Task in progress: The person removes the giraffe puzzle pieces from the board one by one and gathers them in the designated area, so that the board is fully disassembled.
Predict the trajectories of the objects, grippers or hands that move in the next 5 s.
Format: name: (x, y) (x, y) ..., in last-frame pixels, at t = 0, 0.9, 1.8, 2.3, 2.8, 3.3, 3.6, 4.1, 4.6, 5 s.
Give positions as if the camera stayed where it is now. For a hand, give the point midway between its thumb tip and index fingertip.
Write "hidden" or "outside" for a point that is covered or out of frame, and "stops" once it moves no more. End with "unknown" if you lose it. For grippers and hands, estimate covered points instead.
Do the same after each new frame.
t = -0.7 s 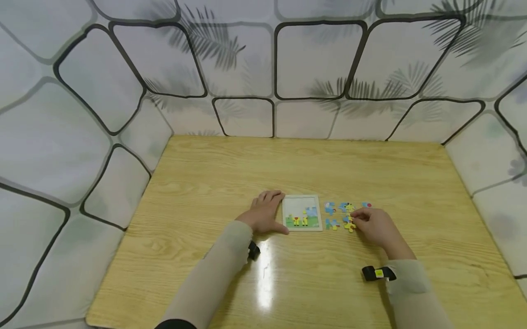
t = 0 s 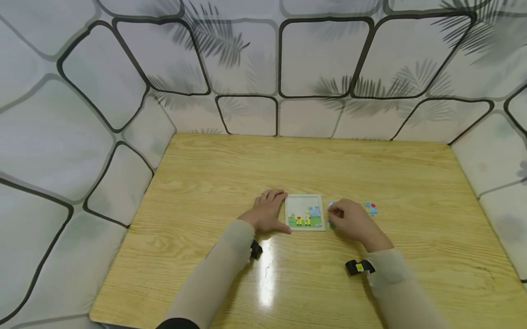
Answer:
light blue puzzle piece: (315, 211) (315, 211) (352, 211) (374, 224) stops
right hand: (328, 214) (316, 210) (355, 209) (377, 219) (345, 212) (292, 217) (292, 219) (292, 218) (293, 218) (298, 212)

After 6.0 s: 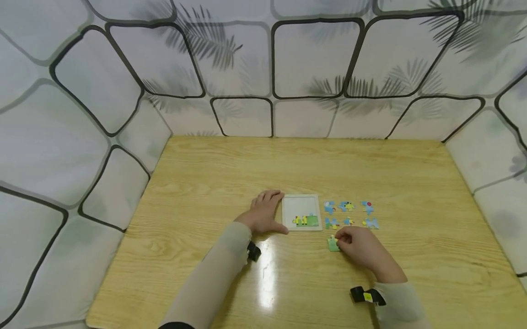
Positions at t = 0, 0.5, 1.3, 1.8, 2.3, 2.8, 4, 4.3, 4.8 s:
green puzzle piece with yellow giraffe legs: (301, 220) (301, 220) (298, 222) (299, 221) (313, 220) (345, 234) hidden hidden hidden
right hand: (335, 242) (317, 230) (296, 222) (299, 220) (316, 219) (346, 231) (312, 218) stops

